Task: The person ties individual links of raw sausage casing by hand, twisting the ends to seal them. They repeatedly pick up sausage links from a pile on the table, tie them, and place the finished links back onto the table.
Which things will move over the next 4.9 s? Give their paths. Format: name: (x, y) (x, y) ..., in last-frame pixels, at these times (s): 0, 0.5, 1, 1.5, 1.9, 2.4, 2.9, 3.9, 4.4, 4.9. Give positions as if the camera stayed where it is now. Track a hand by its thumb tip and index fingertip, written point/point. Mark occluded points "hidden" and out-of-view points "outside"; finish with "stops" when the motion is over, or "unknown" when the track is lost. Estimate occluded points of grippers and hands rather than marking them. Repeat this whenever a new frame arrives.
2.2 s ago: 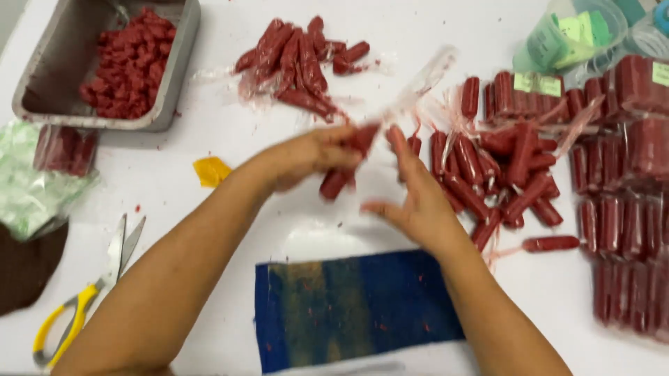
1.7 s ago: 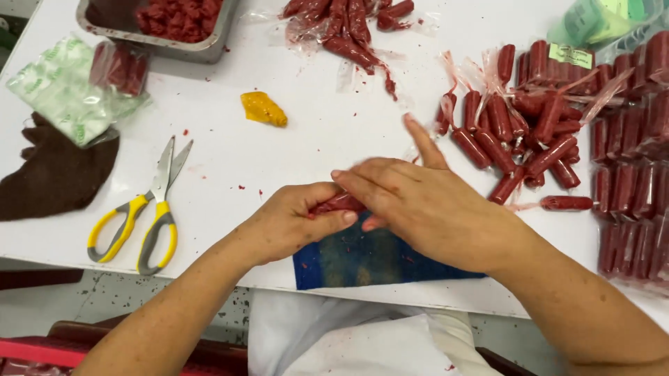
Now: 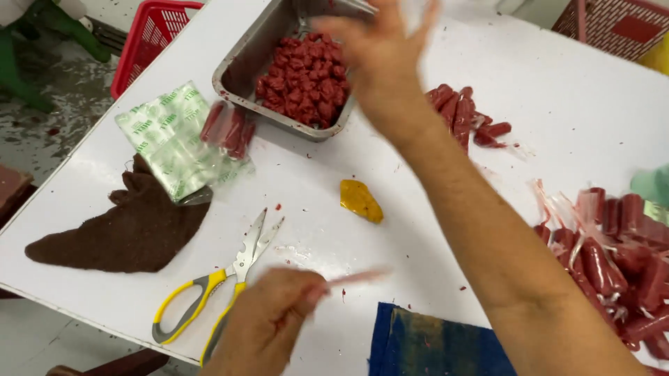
red sausage link in casing: (311, 296) (375, 294) (435, 350) outside (429, 369) (460, 375) (455, 348) (626, 276) stops
red sausage link in casing: hidden hidden hidden hidden hidden hidden hidden (502, 130) (530, 318) (516, 331)
left hand: (317, 291)/(325, 290) (395, 311)/(397, 318) outside outside outside outside (481, 370)/(461, 328) (524, 154)/(514, 162) (574, 234)/(557, 212) (531, 324)/(512, 261)
right hand: (339, 45)/(339, 38) (435, 304)/(428, 326) outside outside outside outside (475, 367)/(495, 346) (631, 318)/(618, 280) (620, 235)/(572, 217) (540, 291)/(505, 284)

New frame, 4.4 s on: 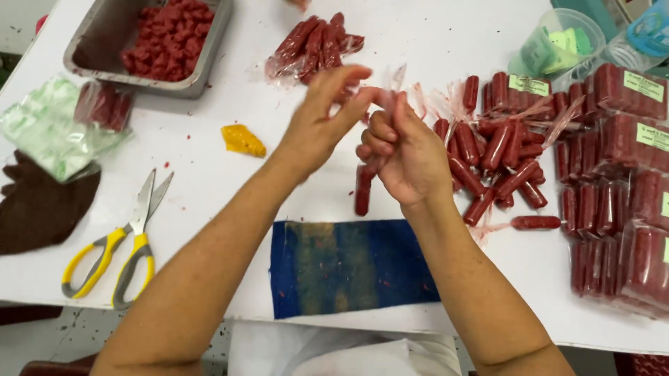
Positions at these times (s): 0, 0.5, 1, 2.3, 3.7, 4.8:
yellow plastic piece: (243, 140) (243, 140) (243, 140) (334, 181) (226, 93) (226, 93)
red sausage link in casing: (364, 188) (352, 201) (340, 220) (339, 198) (305, 205) (159, 170)
left hand: (369, 102)/(366, 90) (349, 188)/(336, 143) (355, 142)/(359, 166) (310, 186)/(328, 176) (323, 213)/(310, 212) (160, 164)/(170, 169)
right hand: (406, 91)/(372, 89) (361, 161)/(339, 166) (340, 208)/(333, 218) (367, 172)/(367, 178) (326, 198)/(325, 204) (175, 75)/(110, 58)

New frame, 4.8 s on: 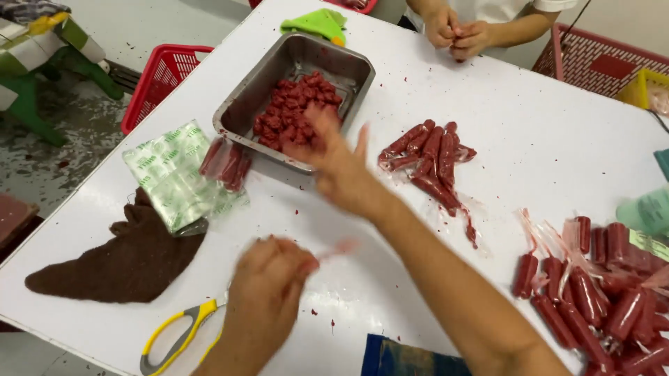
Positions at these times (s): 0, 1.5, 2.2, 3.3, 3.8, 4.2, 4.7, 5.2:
red sausage link in casing: (303, 266) outside outside outside hidden hidden hidden hidden
red sausage link in casing: hidden hidden hidden (439, 143) (446, 361) outside (413, 375) outside
left hand: (308, 263)/(312, 266) outside outside (441, 191)/(448, 188) (501, 335)/(485, 340) outside outside/(428, 366) (403, 344)/(403, 305)
right hand: (329, 166)/(281, 141) outside outside (631, 332)/(645, 291) (531, 284)/(509, 266) outside/(471, 372) outside (409, 310)/(409, 313)

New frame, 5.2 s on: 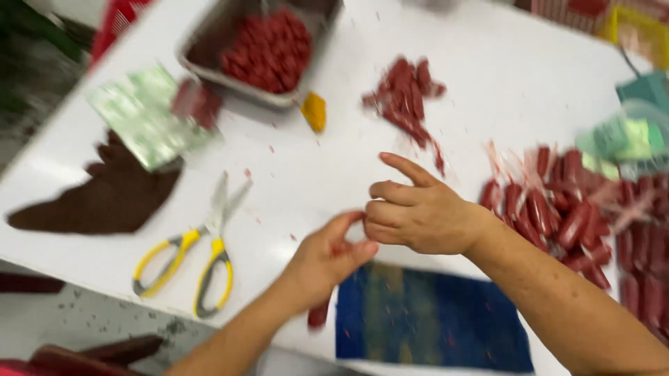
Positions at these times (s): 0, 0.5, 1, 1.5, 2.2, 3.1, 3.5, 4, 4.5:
red sausage link in casing: (320, 308) (287, 157) (368, 276) outside (463, 338) (451, 304) (523, 289) hidden hidden
red sausage link in casing: hidden hidden hidden hidden hidden hidden (434, 83) (430, 94) (468, 272)
left hand: (369, 246)/(371, 218) (280, 146)/(297, 140) (364, 289)/(391, 265) outside/(386, 375) (468, 338)/(450, 328) (460, 304)/(463, 302) (421, 175)/(427, 180) (418, 113)/(422, 123) (459, 277)/(454, 240)
right hand: (372, 212)/(375, 219) (288, 163)/(263, 152) (424, 287)/(427, 290) outside (461, 334)/(459, 349) (433, 300)/(437, 282) (511, 247)/(495, 253) (514, 228)/(526, 180) (502, 213)/(476, 200)

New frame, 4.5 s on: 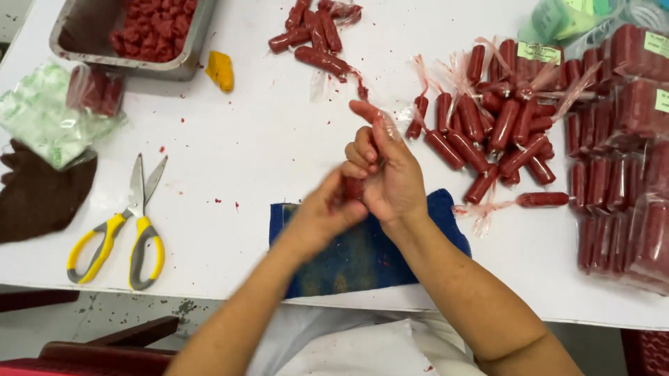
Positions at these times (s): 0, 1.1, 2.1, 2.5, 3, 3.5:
red sausage link in casing: (353, 188) (302, 225) (181, 199) (148, 117) (296, 211) (345, 272)
left hand: (359, 197)/(361, 163) (321, 232)/(322, 201) (209, 201)/(222, 209) (142, 106)/(163, 98) (242, 229)/(257, 217) (337, 330)/(342, 333)
right hand: (377, 121)/(355, 114) (333, 200)/(324, 213) outside (186, 125)/(172, 131) (320, 210)/(318, 224) (359, 315)/(362, 331)

